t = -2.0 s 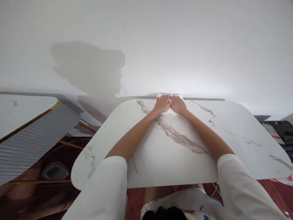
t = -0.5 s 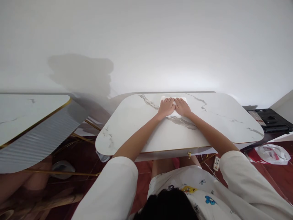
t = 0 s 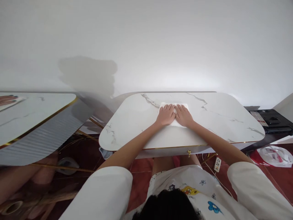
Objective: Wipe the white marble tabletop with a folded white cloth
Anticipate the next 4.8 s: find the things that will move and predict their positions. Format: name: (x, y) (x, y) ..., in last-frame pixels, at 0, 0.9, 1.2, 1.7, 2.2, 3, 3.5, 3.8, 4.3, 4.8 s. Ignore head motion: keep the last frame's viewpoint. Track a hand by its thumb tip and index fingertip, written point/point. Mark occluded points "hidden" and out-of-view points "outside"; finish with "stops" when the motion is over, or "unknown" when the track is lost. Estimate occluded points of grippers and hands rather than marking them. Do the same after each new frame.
folded white cloth: (174, 114) (176, 134) (180, 129) (176, 108) (171, 98) (176, 95) (177, 100) (178, 104) (178, 115) (180, 130)
left hand: (173, 112)/(175, 106) (175, 132)/(176, 122) (180, 126)/(182, 118) (175, 106)/(177, 101) (170, 95)/(172, 93) (177, 92)/(178, 91) (178, 98)/(180, 94) (178, 102)/(180, 98) (178, 113)/(180, 107) (179, 127)/(181, 118)
right hand: (176, 113)/(175, 106) (178, 133)/(175, 123) (183, 128)/(180, 119) (178, 107)/(176, 101) (172, 96)/(171, 92) (179, 93)/(177, 90) (181, 99)/(179, 94) (181, 103)/(179, 98) (181, 114)/(180, 107) (182, 128)/(181, 118)

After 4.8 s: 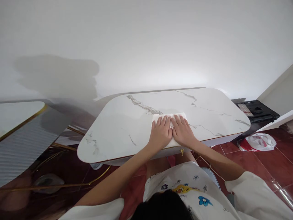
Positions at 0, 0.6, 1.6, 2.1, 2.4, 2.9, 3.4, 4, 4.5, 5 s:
folded white cloth: (170, 130) (180, 133) (171, 98) (170, 95) (175, 94) (177, 97) (178, 108) (181, 126) (186, 132) (184, 120)
left hand: (169, 128)/(171, 117) (181, 132)/(180, 121) (170, 96)/(172, 93) (170, 92)/(171, 90) (175, 91)/(176, 89) (177, 94)/(178, 91) (178, 106)/(179, 101) (182, 123)/(182, 115) (188, 130)/(185, 120) (186, 118)/(186, 111)
right hand: (172, 128)/(171, 118) (184, 132)/(178, 122) (174, 96)/(171, 92) (173, 92)/(169, 89) (178, 91)/(175, 88) (180, 94)/(177, 90) (181, 106)/(178, 100) (184, 123)/(181, 114) (189, 129)/(183, 120) (188, 118)/(184, 110)

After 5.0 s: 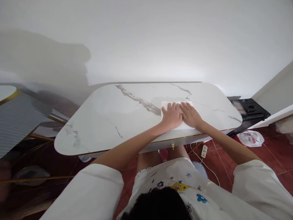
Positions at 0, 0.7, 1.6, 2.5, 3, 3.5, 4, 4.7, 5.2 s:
folded white cloth: (178, 115) (172, 93) (175, 87) (177, 93) (177, 104) (178, 118) (184, 125) (180, 102) (177, 91)
left hand: (180, 113)/(180, 106) (172, 90)/(173, 88) (176, 83)/(176, 83) (178, 90)/(179, 88) (179, 101)/(179, 96) (179, 115)/(178, 107) (186, 124)/(184, 113) (183, 99)/(182, 94) (180, 88)/(180, 85)
right hand: (182, 113)/(179, 105) (174, 91)/(171, 86) (179, 84)/(174, 81) (181, 91)/(178, 86) (181, 101)/(177, 95) (181, 115)/(177, 106) (188, 124)/(183, 113) (184, 99)/(180, 93) (181, 90)/(177, 85)

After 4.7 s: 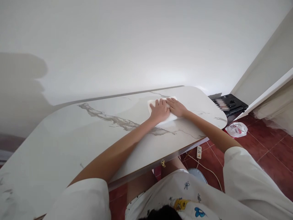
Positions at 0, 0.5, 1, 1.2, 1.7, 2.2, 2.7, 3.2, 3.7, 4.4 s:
folded white cloth: (165, 111) (160, 99) (158, 95) (161, 95) (164, 94) (169, 102) (173, 113) (179, 130) (188, 128) (173, 106)
left hand: (166, 107)/(165, 102) (162, 96)/(161, 92) (160, 92)/(160, 89) (163, 91)/(163, 88) (166, 91)/(166, 88) (171, 99)/(170, 95) (176, 111)/(174, 104) (183, 128)/(179, 118) (192, 126)/(187, 116) (176, 102)/(175, 98)
right hand: (169, 107)/(163, 101) (164, 96)/(159, 92) (162, 92)/(157, 88) (165, 92)/(160, 88) (168, 91)/(164, 88) (173, 99)/(167, 94) (176, 110)/(171, 104) (184, 127)/(177, 118) (192, 125)/(185, 116) (176, 102)/(173, 97)

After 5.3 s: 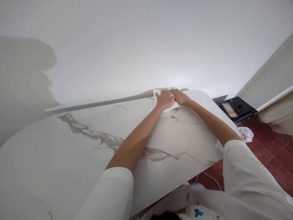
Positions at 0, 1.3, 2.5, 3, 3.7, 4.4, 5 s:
folded white cloth: (168, 100) (184, 111) (205, 141) (197, 121) (183, 102) (180, 95) (185, 98)
left hand: (172, 96)/(171, 93) (189, 108)/(186, 103) (215, 140)/(206, 126) (204, 120)/(199, 112) (187, 99)/(185, 96) (184, 91)/(180, 89) (190, 95)/(186, 91)
right hand: (173, 96)/(168, 91) (188, 107)/(182, 102) (212, 137)/(204, 126) (202, 118)/(194, 110) (187, 98)/(182, 95) (182, 91)/(179, 88) (190, 95)/(185, 90)

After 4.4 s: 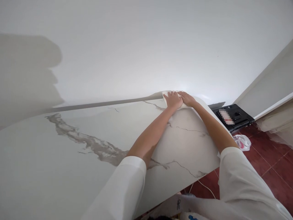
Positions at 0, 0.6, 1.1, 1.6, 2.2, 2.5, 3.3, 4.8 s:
folded white cloth: (176, 100) (181, 103) (191, 119) (200, 138) (209, 143) (210, 138) (188, 110) (193, 104)
left hand: (180, 96)/(176, 94) (186, 100)/(182, 96) (195, 115)/(190, 110) (207, 136)/(199, 125) (217, 141)/(207, 128) (217, 135)/(209, 124) (193, 107)/(190, 102) (199, 100)/(194, 96)
right hand: (178, 96)/(176, 93) (186, 100)/(182, 96) (195, 113)/(189, 107) (205, 133)/(197, 123) (214, 137)/(205, 127) (215, 132)/(206, 123) (193, 105)/(188, 100) (198, 99)/(194, 96)

